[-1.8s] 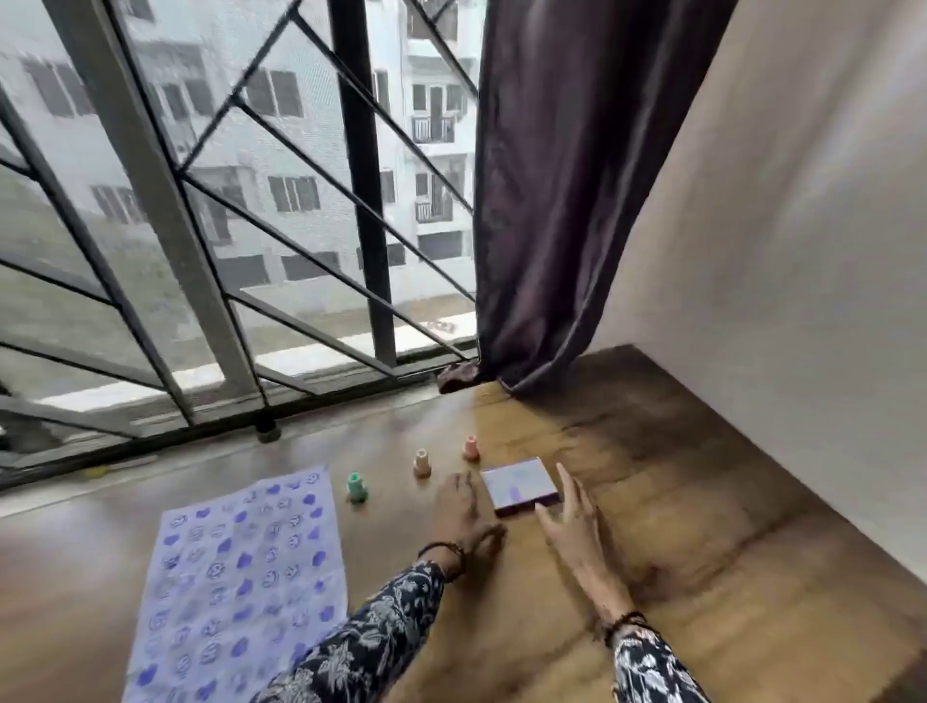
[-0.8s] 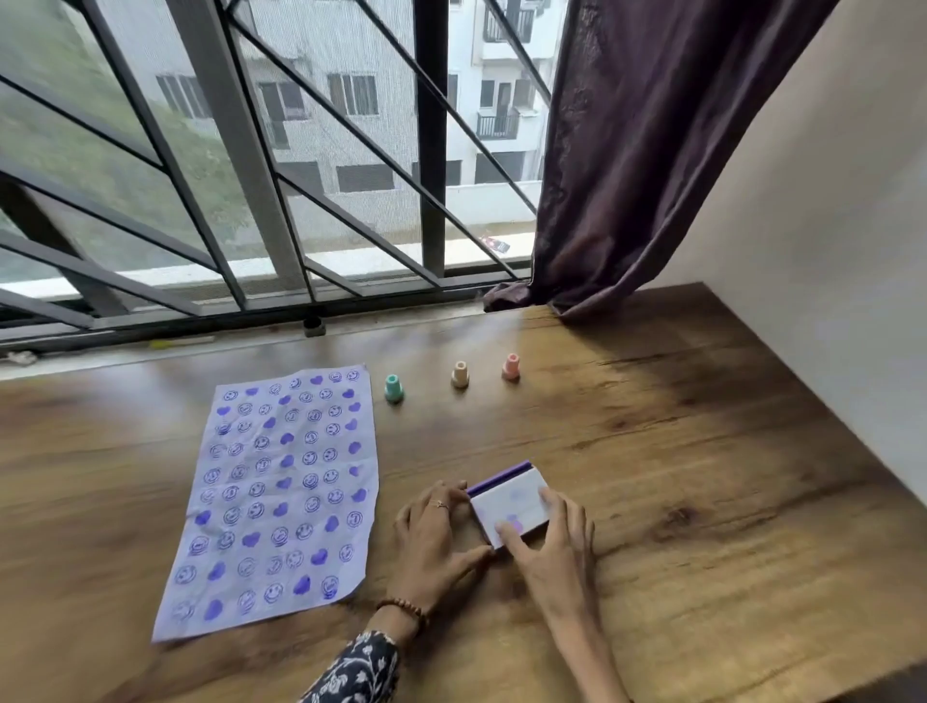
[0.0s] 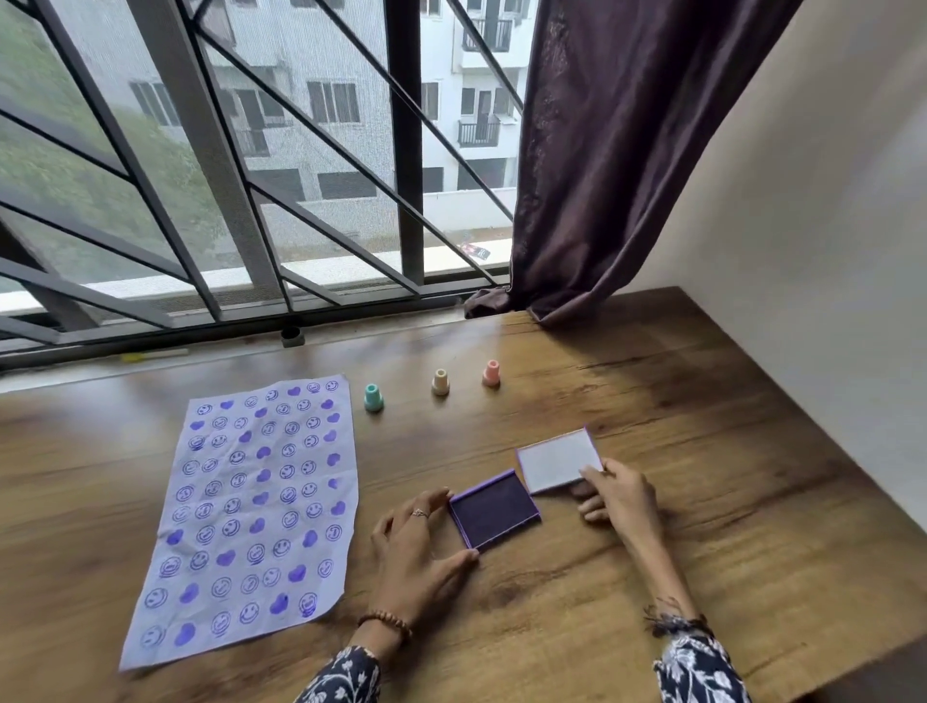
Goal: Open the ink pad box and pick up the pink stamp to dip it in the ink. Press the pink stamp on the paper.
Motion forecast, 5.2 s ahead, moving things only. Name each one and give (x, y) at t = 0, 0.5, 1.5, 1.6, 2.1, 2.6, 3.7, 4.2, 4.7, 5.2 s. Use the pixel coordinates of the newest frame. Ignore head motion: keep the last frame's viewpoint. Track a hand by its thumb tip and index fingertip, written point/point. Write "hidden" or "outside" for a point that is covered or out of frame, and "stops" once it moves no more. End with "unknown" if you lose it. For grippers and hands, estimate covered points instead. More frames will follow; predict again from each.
pink stamp: (491, 373) (491, 373) (509, 472) (508, 480) (524, 449) (490, 502) (341, 593) (359, 564) (486, 480) (470, 449)
yellow smiley stamp cap: hidden hidden (472, 469) (446, 475) (431, 486) (431, 486) (431, 486) (431, 486) (431, 486) (441, 444)
left hand: (479, 549)/(453, 489) (473, 446)/(478, 447) (476, 472)/(484, 449) (449, 475)/(457, 450) (481, 554)/(453, 482) (461, 550)/(459, 500) (327, 569)/(355, 545) (325, 567)/(354, 544) (405, 486)/(417, 466) (436, 449)/(447, 442)
right hand: (583, 472)/(577, 474) (545, 420)/(546, 407) (518, 466)/(501, 470) (522, 478)/(505, 479) (518, 446)/(517, 445) (481, 498)/(484, 495) (328, 584)/(332, 578) (339, 570)/(342, 561) (490, 481)/(482, 475) (469, 452)/(469, 437)

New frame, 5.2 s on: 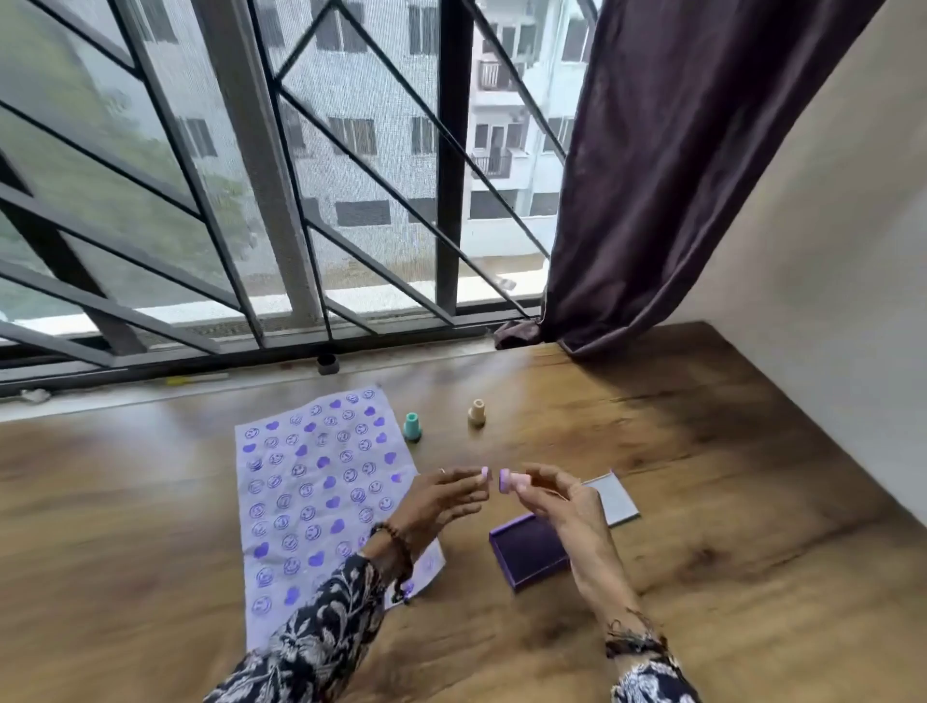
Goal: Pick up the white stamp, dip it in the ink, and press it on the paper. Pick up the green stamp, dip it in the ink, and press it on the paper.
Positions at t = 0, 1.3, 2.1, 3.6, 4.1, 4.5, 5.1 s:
pink stamp: (514, 481) (538, 399) stops
white stamp: (477, 413) (482, 416) (544, 482) (400, 563) (391, 577) (453, 511) (513, 501)
white stamp cap with orange sticker: hidden hidden (490, 482) (444, 514) (444, 514) (444, 514) (462, 538)
left hand: (480, 480)/(491, 474) (487, 423)/(479, 412) (498, 499)/(496, 476) (394, 596)/(384, 534) (391, 597)/(380, 532) (398, 559)/(394, 513) (463, 518)/(463, 502)
right hand: (516, 485)/(515, 470) (530, 397)/(528, 379) (557, 473)/(542, 481) (396, 560)/(392, 562) (390, 566)/(382, 560) (452, 513)/(444, 507) (519, 506)/(512, 493)

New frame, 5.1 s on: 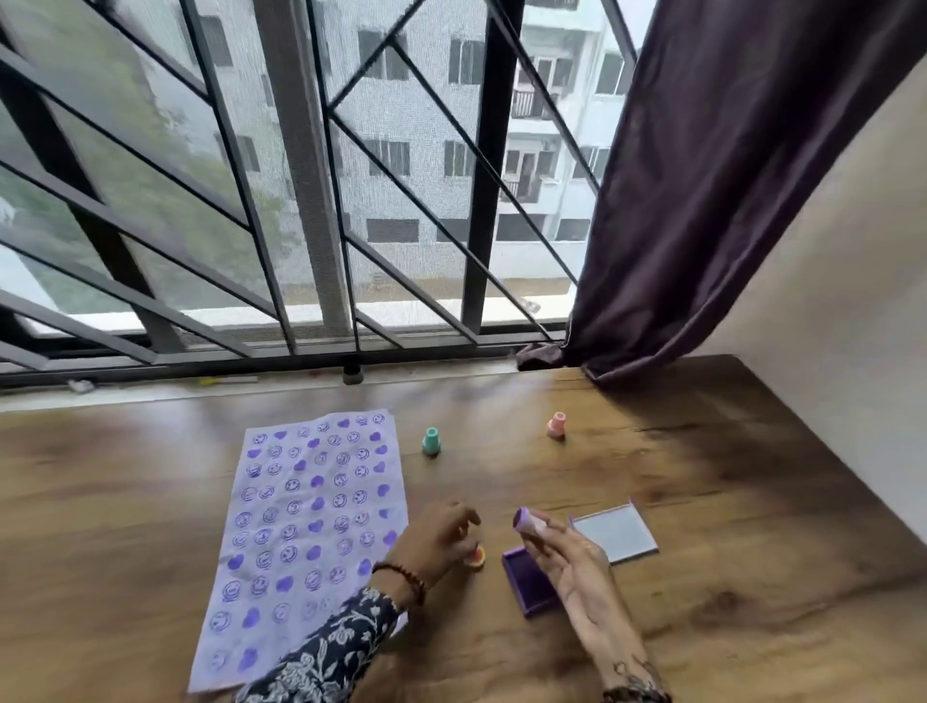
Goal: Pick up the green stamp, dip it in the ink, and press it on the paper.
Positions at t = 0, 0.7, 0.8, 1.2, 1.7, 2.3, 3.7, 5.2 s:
white stamp: (529, 523) (516, 500) (516, 494) (505, 459) (504, 427) stops
green stamp: (430, 442) (430, 442) (430, 442) (430, 442) (438, 448) (507, 517) (530, 558) (389, 567)
white stamp cap with orange sticker: (475, 557) (501, 498) (501, 492) (495, 457) hidden hidden hidden hidden
green stamp cap: hidden hidden hidden hidden hidden (494, 517) (472, 550) (472, 550)
left hand: (478, 536)/(478, 521) (499, 502)/(509, 495) (497, 501)/(509, 493) (497, 472)/(497, 456) (445, 449)/(439, 435) (511, 541)/(501, 468) (429, 542)/(438, 519) (369, 633)/(369, 556)
right hand: (535, 529)/(528, 515) (521, 511)/(522, 486) (519, 504)/(521, 480) (512, 455)/(507, 437) (505, 414)/(504, 387) (519, 511)/(509, 496) (524, 558)/(530, 554) (387, 570)/(390, 558)

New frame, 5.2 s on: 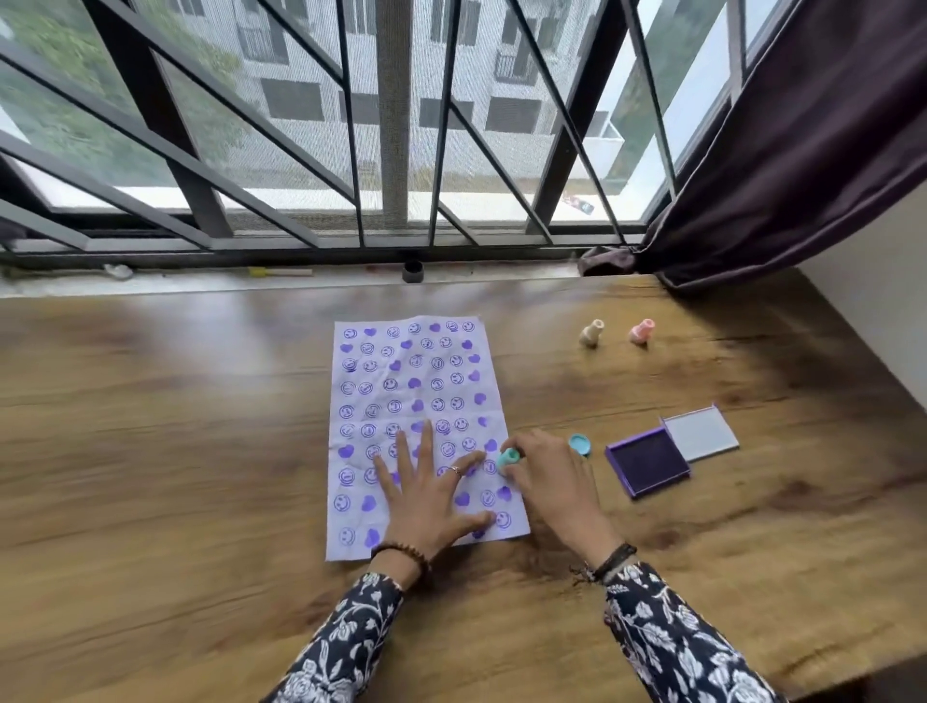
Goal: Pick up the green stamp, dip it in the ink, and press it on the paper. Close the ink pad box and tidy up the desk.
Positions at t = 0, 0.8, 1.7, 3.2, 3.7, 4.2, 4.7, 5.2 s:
white ink pad lid: (701, 433) (701, 433) (701, 433) (701, 433) (693, 434) (707, 434) (652, 476) (648, 473)
green stamp: (508, 459) (658, 439) (655, 411) (544, 339) stops
green stamp cap: (578, 445) (584, 444) (628, 410) hidden hidden hidden hidden hidden
left hand: (492, 514)/(480, 450) (585, 438)/(575, 430) (627, 425)/(632, 399) (552, 359)/(530, 335) (649, 498)/(614, 428) (630, 502)/(602, 436) (628, 499)/(599, 444) (623, 496)/(600, 442)
right hand: (509, 462)/(507, 451) (658, 443)/(657, 439) (662, 418)/(662, 396) (575, 343)/(571, 330) (717, 447)/(744, 434) (724, 444)/(733, 427) (636, 495)/(649, 470) (630, 493)/(648, 458)

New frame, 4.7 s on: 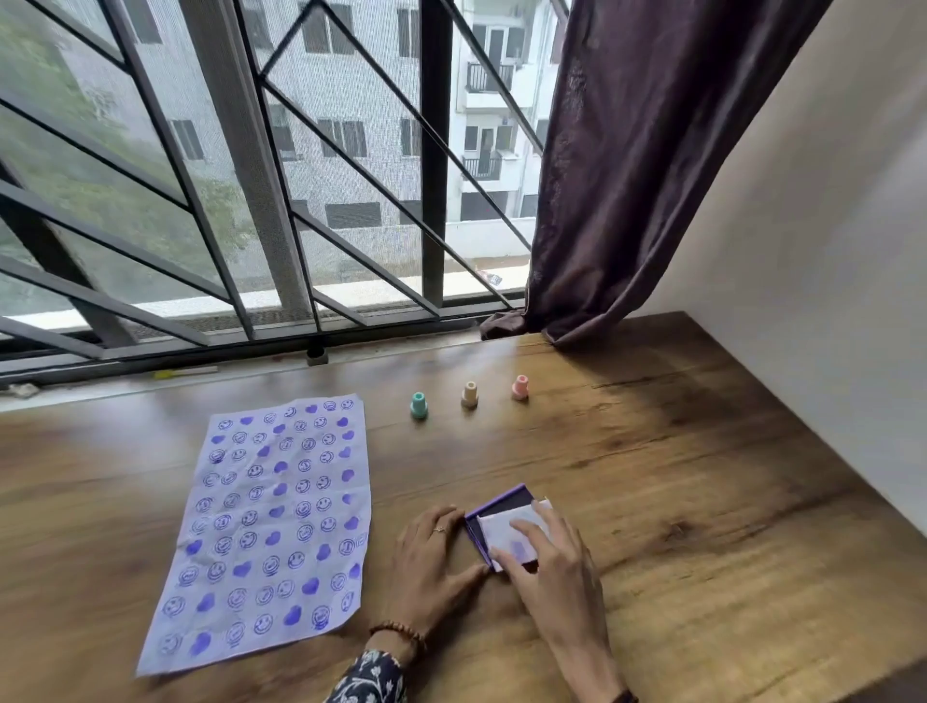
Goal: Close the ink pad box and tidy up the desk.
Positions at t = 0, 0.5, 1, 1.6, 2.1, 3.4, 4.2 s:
purple ink pad base: (501, 522) (501, 521) (500, 519) (508, 527) (505, 519) (566, 426) (566, 426)
white ink pad lid: (516, 533) (515, 531) (509, 531) (507, 521) (504, 513) (565, 419) (565, 419)
left hand: (490, 562)/(466, 505) (486, 560)/(466, 504) (482, 555)/(464, 503) (496, 571)/(461, 514) (483, 553)/(459, 495) (414, 505)/(422, 477) (264, 601)/(255, 560)
right hand: (494, 556)/(508, 528) (492, 555)/(514, 515) (487, 561)/(503, 516) (539, 534)/(536, 501) (539, 530)/(535, 498) (456, 485)/(467, 455) (395, 552)/(393, 520)

